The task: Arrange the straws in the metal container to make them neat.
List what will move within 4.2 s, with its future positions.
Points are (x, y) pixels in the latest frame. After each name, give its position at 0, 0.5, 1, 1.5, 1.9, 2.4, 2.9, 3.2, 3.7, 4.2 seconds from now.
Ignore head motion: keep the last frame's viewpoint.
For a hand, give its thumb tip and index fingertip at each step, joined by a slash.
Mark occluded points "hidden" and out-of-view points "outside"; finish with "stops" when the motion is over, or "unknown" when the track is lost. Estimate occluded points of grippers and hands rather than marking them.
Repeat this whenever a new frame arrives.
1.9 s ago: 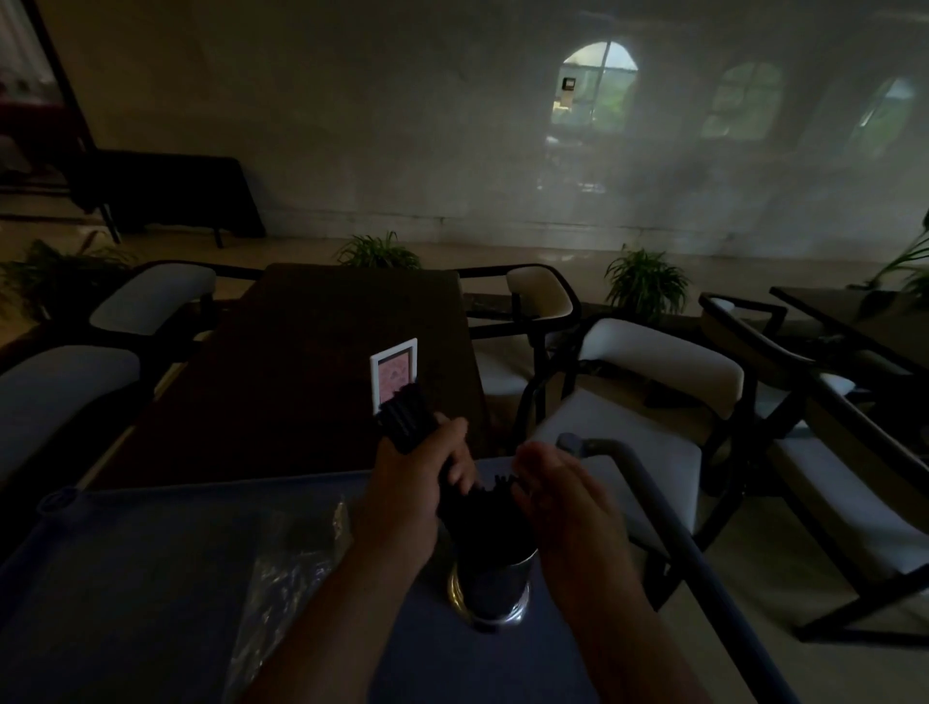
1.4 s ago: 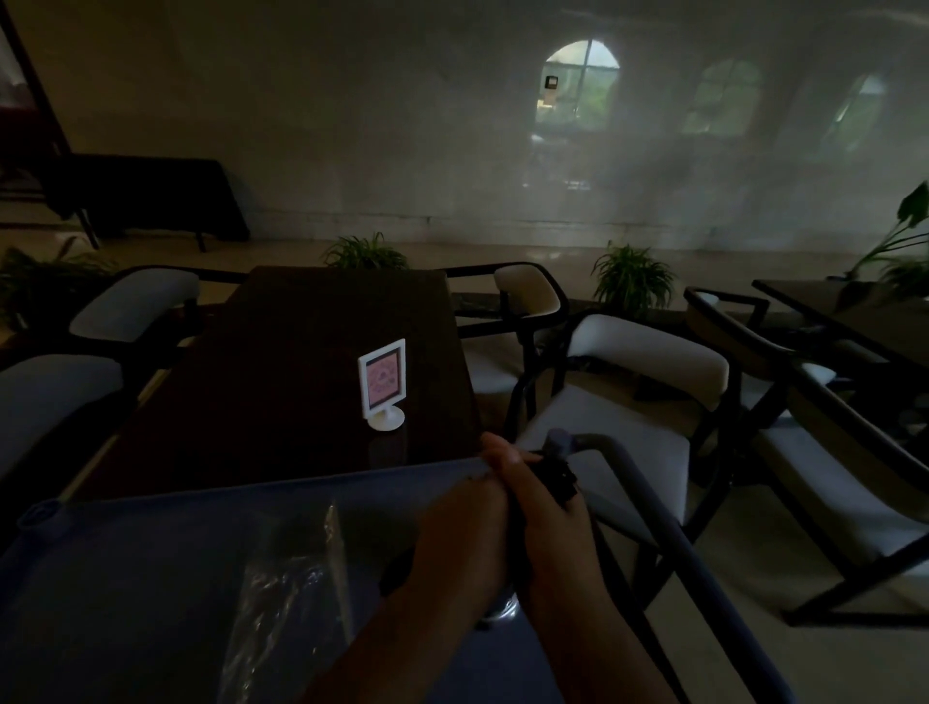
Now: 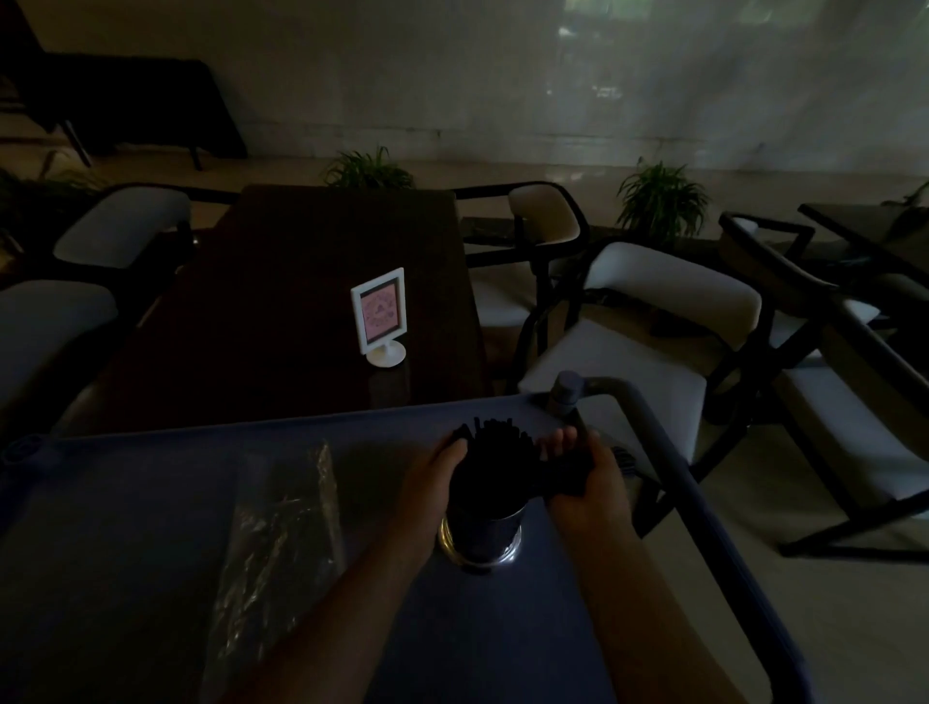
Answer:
bundle of black straws: (530, 470) (501, 453) (487, 456) (490, 460) (492, 444) (494, 444) (496, 442) (500, 442) (492, 445) (500, 436)
left hand: (466, 445)/(481, 441) (449, 442)/(474, 455) (481, 506)/(460, 448) (479, 509)/(470, 433) (483, 476)/(473, 423) (485, 472)/(484, 424) (484, 471)/(477, 425) (486, 439)/(473, 405) (488, 485)/(471, 426) (497, 470)/(496, 429)
right hand: (583, 425)/(570, 430) (500, 435)/(511, 408) (480, 484)/(527, 426) (489, 496)/(485, 443) (489, 466)/(492, 448) (496, 457)/(493, 437) (495, 456)/(495, 440) (503, 456)/(502, 431) (492, 472)/(499, 429) (503, 451)/(505, 441)

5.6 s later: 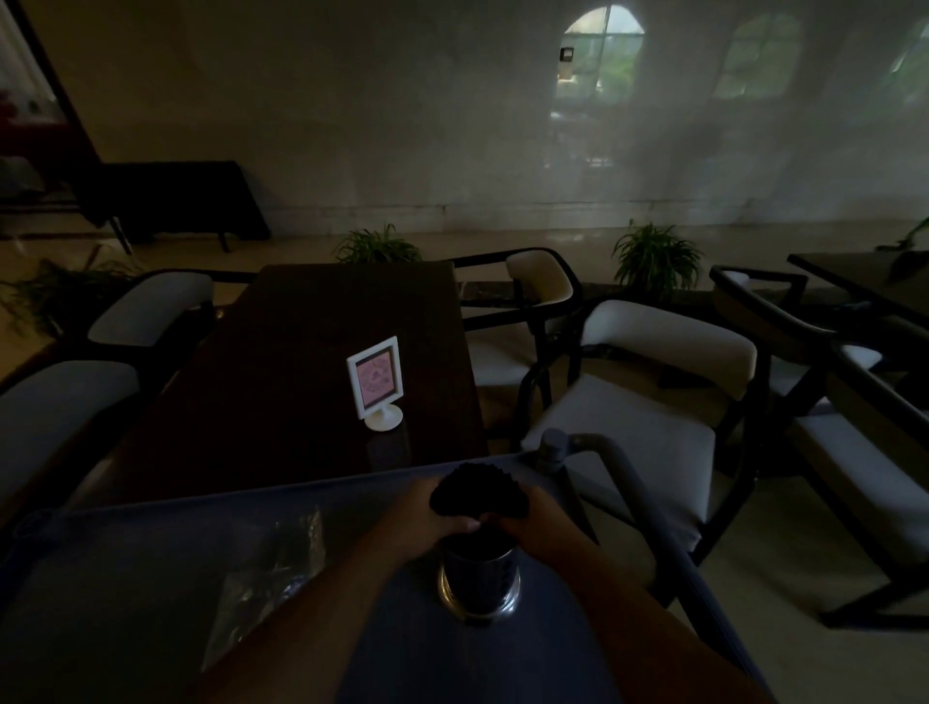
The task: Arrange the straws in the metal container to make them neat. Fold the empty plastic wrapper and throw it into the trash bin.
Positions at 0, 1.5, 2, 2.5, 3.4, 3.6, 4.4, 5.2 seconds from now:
clear plastic wrapper: (266, 581) (266, 581) (266, 581) (214, 648) (168, 629) (173, 629) (134, 630) (120, 610)
left hand: (477, 529)/(476, 496) (116, 605)/(149, 622) (176, 641)/(176, 650) (230, 656)/(220, 655) (181, 602)/(190, 603) (187, 623)/(196, 615) (165, 609)/(170, 568) (153, 592)/(151, 588)
right hand: (483, 515)/(485, 506) (324, 587)/(297, 602) (342, 620)/(327, 618) (317, 631)/(306, 640) (316, 597)/(307, 610) (323, 586)/(312, 596) (310, 588)/(296, 554) (300, 562)/(296, 552)

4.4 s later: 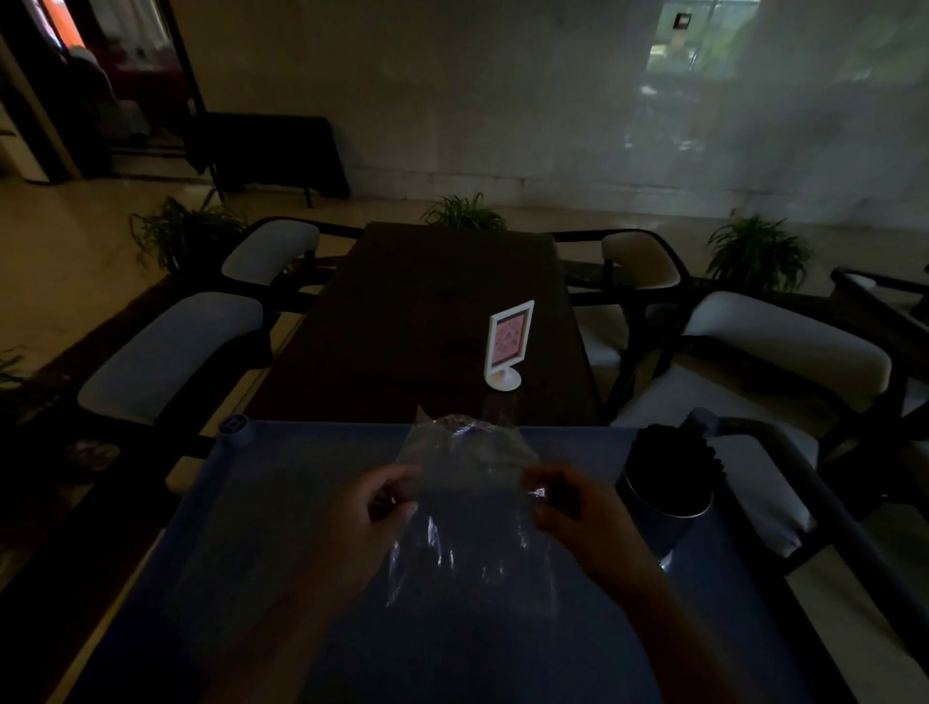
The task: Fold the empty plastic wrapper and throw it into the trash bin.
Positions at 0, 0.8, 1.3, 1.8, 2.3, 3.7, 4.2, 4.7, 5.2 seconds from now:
clear plastic wrapper: (470, 511) (465, 495) (473, 513) (481, 503) (467, 497) (472, 494) (475, 506) (471, 518) (478, 486)
left hand: (412, 507)/(422, 473) (412, 490)/(418, 486) (400, 469)/(407, 463) (419, 500)/(432, 495) (414, 493)/(420, 487) (412, 489)/(420, 493) (402, 490)/(415, 473) (410, 486)/(422, 504) (421, 495)/(414, 461)
right hand: (532, 512)/(525, 479) (523, 488)/(521, 478) (536, 463)/(539, 474) (546, 453)/(537, 463) (521, 501)/(524, 507) (528, 487)/(524, 496) (541, 481)/(523, 461) (530, 480)/(534, 498) (531, 478)/(536, 441)

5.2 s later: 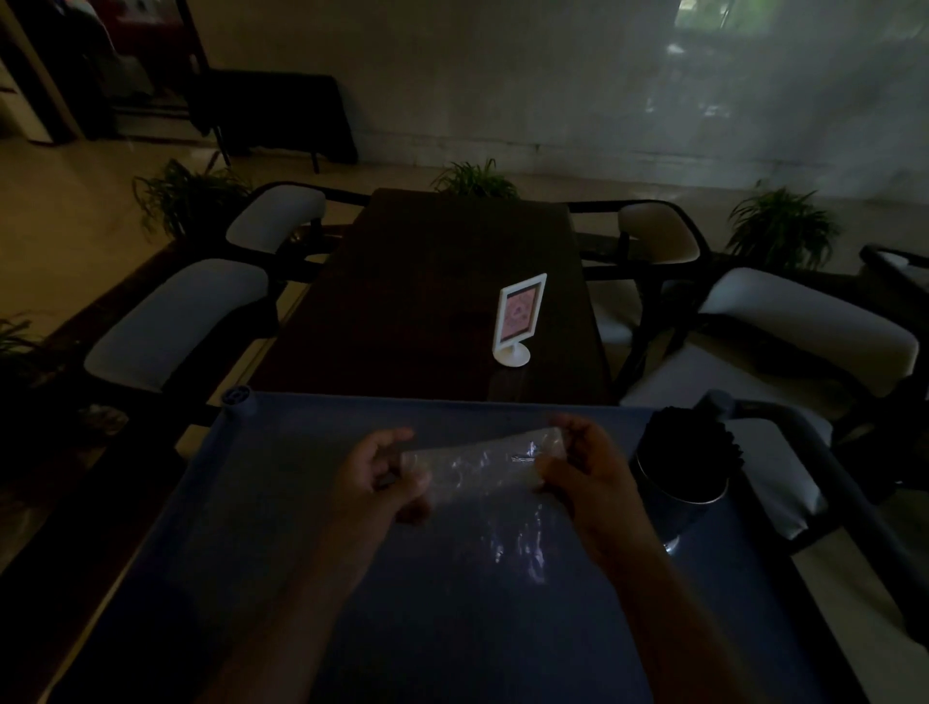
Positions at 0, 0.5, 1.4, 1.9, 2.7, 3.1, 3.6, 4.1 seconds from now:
clear plastic wrapper: (483, 469) (464, 505) (479, 486) (493, 462) (460, 461) (491, 440) (490, 462) (407, 493)
left hand: (424, 476)/(417, 441) (468, 514)/(471, 500) (442, 478)/(455, 484) (436, 468)/(443, 440) (434, 466)/(432, 444) (471, 468)/(471, 457) (471, 466)/(482, 471) (384, 517)/(395, 511)
right hand: (538, 462)/(545, 424) (515, 449)/(509, 414) (522, 483)/(502, 475) (542, 471)/(514, 440) (562, 457)/(510, 457) (492, 472)/(485, 455) (504, 485)/(498, 482) (427, 504)/(424, 511)

